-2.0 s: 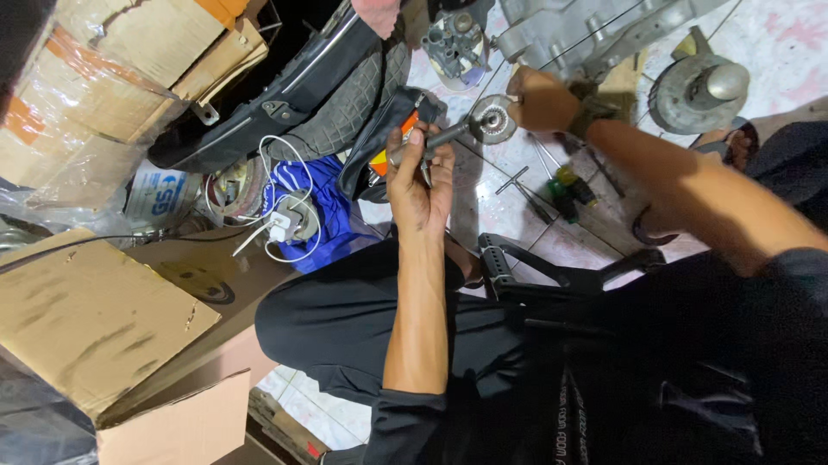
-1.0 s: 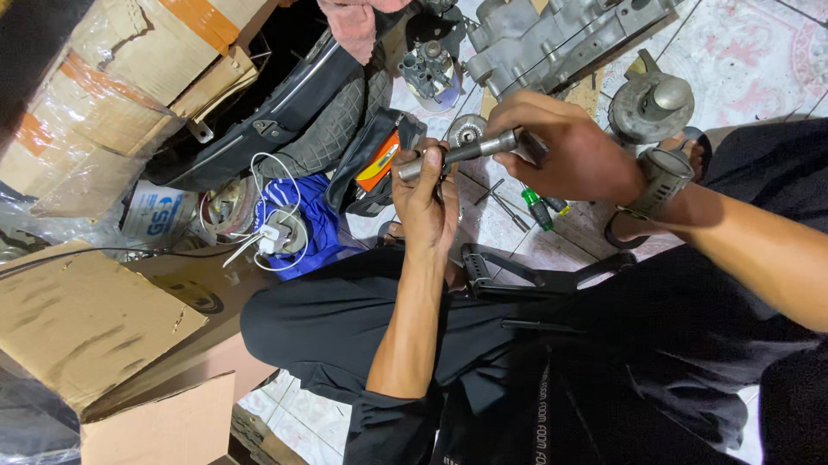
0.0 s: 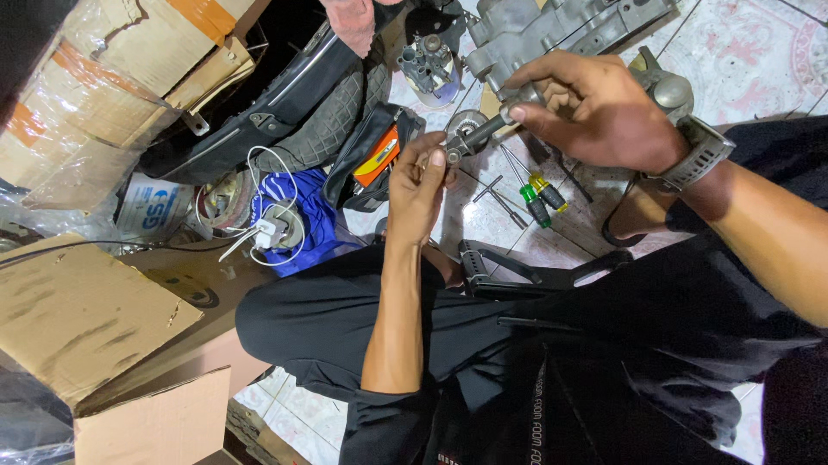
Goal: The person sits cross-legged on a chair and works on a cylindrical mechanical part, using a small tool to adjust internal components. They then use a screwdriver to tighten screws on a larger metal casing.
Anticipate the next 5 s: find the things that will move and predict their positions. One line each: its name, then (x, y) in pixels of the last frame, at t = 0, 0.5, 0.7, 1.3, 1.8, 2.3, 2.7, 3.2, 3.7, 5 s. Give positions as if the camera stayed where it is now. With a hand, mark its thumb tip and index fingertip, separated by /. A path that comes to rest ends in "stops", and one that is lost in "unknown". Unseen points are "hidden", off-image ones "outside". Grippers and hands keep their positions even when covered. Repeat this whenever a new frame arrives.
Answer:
cylindrical metal shaft part: (466, 143) (471, 139) (472, 143) (500, 154) (503, 151) (497, 149) (498, 153) stops
metal socket wrench: (523, 101) (528, 96) (524, 96) (534, 82) (518, 105) (516, 102) (516, 118) (518, 134) (519, 129) (525, 130)
left hand: (442, 157)/(445, 140) (449, 156)/(439, 136) (449, 152)/(461, 157) (493, 181)/(492, 140) (512, 184)/(493, 167) (507, 177)/(492, 140) (514, 173)/(498, 162) (510, 173)/(494, 166) (509, 170)/(489, 166) (503, 169)/(485, 164)
right hand: (512, 118)/(510, 84) (514, 103)/(510, 88) (515, 121)/(509, 93) (521, 101)/(522, 89) (513, 119)/(506, 106) (511, 116)/(502, 101) (518, 139)/(492, 111) (521, 146)/(493, 127) (522, 151)/(500, 122) (509, 156)/(539, 118)

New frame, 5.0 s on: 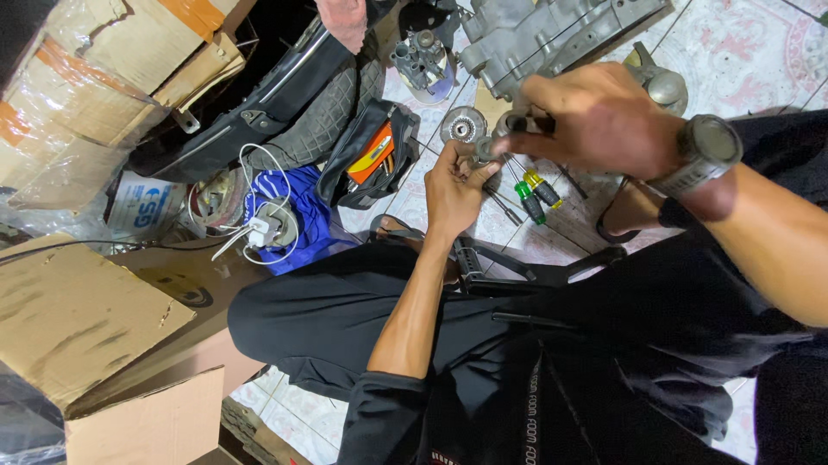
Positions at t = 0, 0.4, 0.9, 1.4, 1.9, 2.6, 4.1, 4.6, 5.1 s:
cylindrical metal shaft part: (484, 151) (485, 150) (486, 150) (490, 151) (488, 150) (490, 150) (458, 126) (474, 126) (476, 133)
metal socket wrench: (516, 125) (513, 125) (514, 128) (523, 128) (520, 124) (527, 126) (513, 91) (518, 107) (516, 124)
left hand: (495, 165)/(477, 160) (496, 165)/(478, 160) (495, 165)/(475, 159) (496, 166)/(480, 159) (494, 165)/(479, 156) (497, 166)/(480, 158) (446, 149)/(443, 122) (455, 147)/(473, 148) (414, 129)/(465, 116)
right hand: (501, 152)/(530, 113) (516, 141)/(483, 104) (520, 141)/(500, 123) (519, 149)/(520, 127) (508, 148)/(550, 114) (511, 148)/(552, 121) (507, 114)/(503, 81) (508, 130)/(501, 96) (518, 145)/(502, 113)

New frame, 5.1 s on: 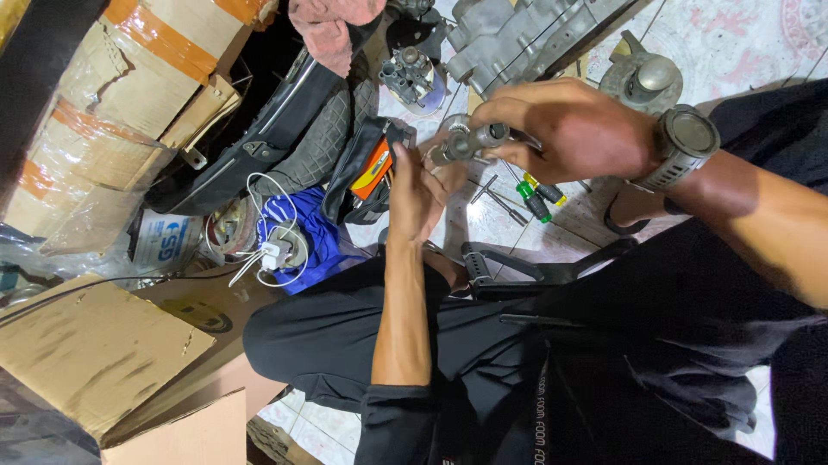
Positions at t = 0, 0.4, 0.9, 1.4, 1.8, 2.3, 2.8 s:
metal socket wrench: (493, 134) (490, 134) (492, 125) (492, 130) (494, 128) (499, 120) (500, 117)
left hand: (400, 147)/(449, 129) (434, 161)/(452, 164) (393, 150)/(451, 148) (434, 163)/(437, 138) (423, 153)/(449, 188) (402, 150)/(453, 132) (423, 162)/(432, 129)

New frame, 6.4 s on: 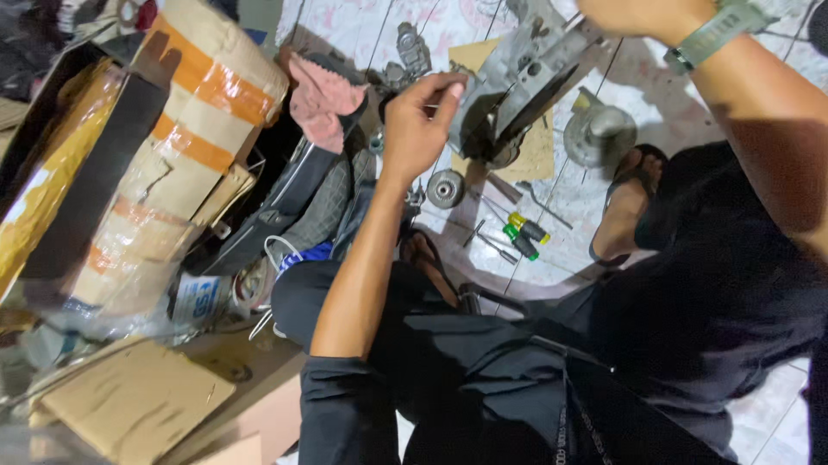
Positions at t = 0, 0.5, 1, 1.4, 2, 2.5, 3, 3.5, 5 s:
left hand: (458, 86)/(466, 79) (514, 50)/(525, 26) (526, 41)/(532, 25) (524, 42)/(531, 28) (530, 34)/(536, 28) (530, 38)/(530, 30) (524, 44)/(533, 31) (522, 46)/(531, 33) (533, 46)/(524, 39)

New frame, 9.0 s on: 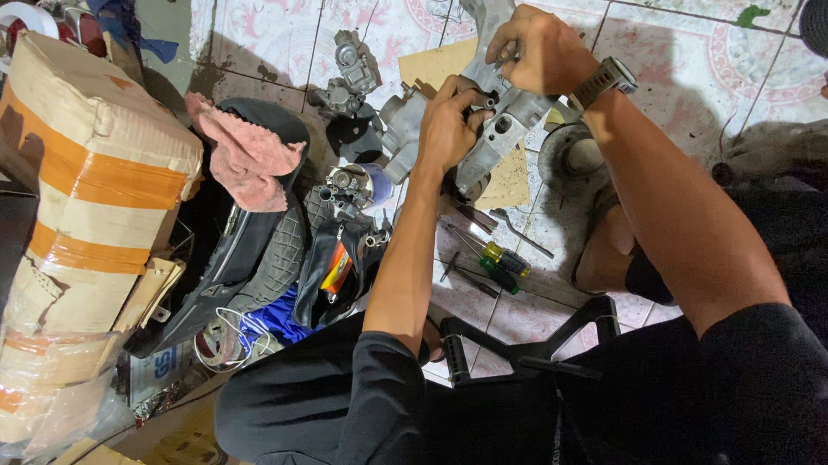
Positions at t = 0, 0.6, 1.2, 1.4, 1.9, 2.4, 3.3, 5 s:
cylindrical metal shaft part: (485, 102) (484, 102) (486, 102) (485, 102) (484, 104) (484, 104) (423, 105) hidden
large gray metal engine casing: (483, 96) (483, 96) (483, 96) (482, 97) (482, 96) (483, 96) (478, 102) (451, 141)
left hand: (490, 110)/(485, 102) (482, 107)/(484, 104) (492, 108)/(479, 106) (497, 108)/(481, 103) (483, 109)/(481, 106) (491, 110)/(491, 98) (440, 115)/(427, 78) (489, 223)/(484, 215)
right hand: (512, 66)/(493, 60) (497, 64)/(492, 53) (501, 63)/(499, 54) (501, 63)/(498, 54) (501, 64)/(498, 54) (500, 62)/(496, 52) (509, 63)/(495, 50) (577, 134)/(589, 134)

